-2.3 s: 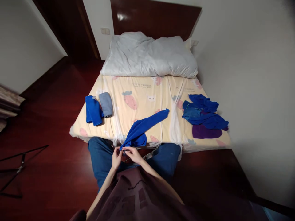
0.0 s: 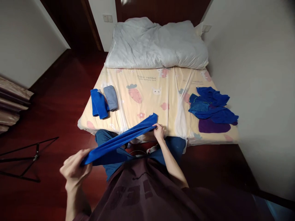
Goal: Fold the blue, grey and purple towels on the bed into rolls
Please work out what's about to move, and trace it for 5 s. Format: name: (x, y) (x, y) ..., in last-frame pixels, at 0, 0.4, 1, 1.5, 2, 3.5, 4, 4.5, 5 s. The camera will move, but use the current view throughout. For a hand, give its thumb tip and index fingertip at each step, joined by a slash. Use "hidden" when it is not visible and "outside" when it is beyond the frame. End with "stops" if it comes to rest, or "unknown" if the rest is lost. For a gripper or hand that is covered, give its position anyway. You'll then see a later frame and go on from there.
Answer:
long blue towel: (124, 140) (128, 132) (153, 119) (156, 119) (159, 101) (149, 119) (148, 119) (150, 118) (148, 115)
left hand: (88, 152)/(93, 150) (79, 141)/(86, 137) (98, 109)/(100, 110) (99, 104)/(102, 104) (111, 82)/(112, 83) (113, 111)/(117, 108) (117, 106)/(117, 103) (119, 102)/(118, 102) (117, 97)/(116, 97)
right hand: (156, 128)/(153, 127) (180, 119)/(177, 116) (215, 116)/(211, 115) (225, 117)/(223, 117) (218, 97)/(217, 96) (184, 135)/(183, 130) (189, 124)/(186, 120) (180, 107)/(181, 106) (182, 105)/(182, 104)

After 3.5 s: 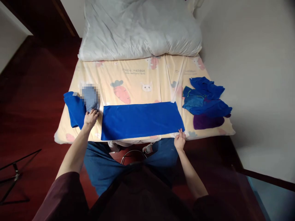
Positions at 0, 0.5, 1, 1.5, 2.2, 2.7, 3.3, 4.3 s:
left hand: (97, 118)/(102, 114) (100, 112)/(100, 108) (103, 106)/(102, 105) (100, 100)/(99, 100) (125, 107)/(124, 102) (122, 105)/(118, 99) (116, 104)/(109, 98) (110, 125)/(102, 119)
right hand: (179, 135)/(178, 130) (183, 124)/(180, 120) (173, 103)/(174, 102) (175, 101)/(175, 100) (153, 106)/(151, 102) (155, 106)/(158, 101) (166, 102)/(170, 99) (171, 121)/(175, 116)

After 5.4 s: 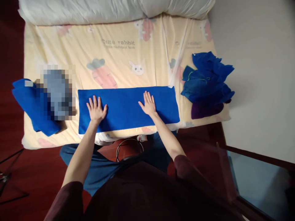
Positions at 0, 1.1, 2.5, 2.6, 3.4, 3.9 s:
left hand: (107, 105)/(99, 97) (91, 152)/(84, 143) (86, 161)/(78, 155) unknown
right hand: (141, 101)/(145, 93) (164, 131)/(166, 124) (133, 126)/(131, 125) stops

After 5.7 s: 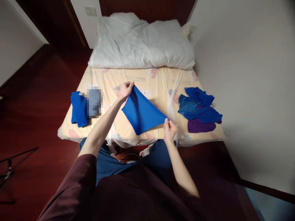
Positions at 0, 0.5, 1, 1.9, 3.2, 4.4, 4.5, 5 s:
long blue towel: (142, 113) (137, 96) (134, 109) (140, 88) (136, 120) (135, 124) stops
left hand: (133, 81)/(132, 89) (101, 64)/(100, 72) (96, 88)/(92, 89) (108, 74)/(107, 71) (117, 133)/(115, 134) (124, 105)/(123, 105) (124, 104)/(124, 105) (126, 106)/(125, 106)
right hand: (167, 119)/(165, 127) (180, 80)/(177, 88) (174, 95)/(180, 94) (170, 83)/(174, 83) (150, 136)/(151, 137) (150, 107)/(150, 110) stops

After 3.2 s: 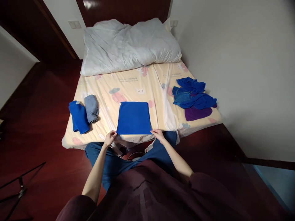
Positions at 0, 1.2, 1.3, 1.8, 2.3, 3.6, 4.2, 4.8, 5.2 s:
left hand: (118, 133)/(116, 135) (120, 106)/(120, 107) (121, 105)/(120, 107) (123, 107)/(122, 107) (121, 104)/(120, 105) (125, 127)/(122, 121) (120, 135)/(124, 131) (117, 138)/(120, 137) (127, 125)/(127, 119)
right hand: (150, 131)/(151, 132) (146, 104)/(146, 107) (147, 105)/(146, 107) (146, 106)/(146, 106) (145, 104)/(146, 104) (144, 118)/(144, 113) (149, 129)/(146, 126) (150, 132)/(149, 131) (132, 126)/(131, 120)

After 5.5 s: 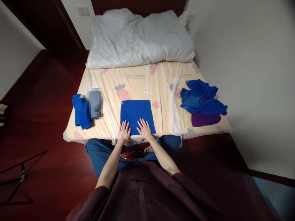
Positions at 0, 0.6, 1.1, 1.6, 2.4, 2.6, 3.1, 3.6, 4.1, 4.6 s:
left hand: (131, 130)/(129, 123) (131, 128)/(129, 123) (134, 116)/(133, 110) (132, 113)/(126, 102) (122, 143)/(121, 138) (122, 142)/(121, 138) (123, 138)/(122, 134) (123, 136)/(123, 132) (122, 133)/(124, 132) (122, 131)/(123, 130)
right hand: (137, 129)/(138, 122) (148, 127)/(150, 121) (136, 116)/(136, 111) (147, 106)/(150, 101) (157, 141)/(156, 136) (157, 140)/(157, 136) (153, 136)/(155, 132) (156, 134)/(153, 128) stops

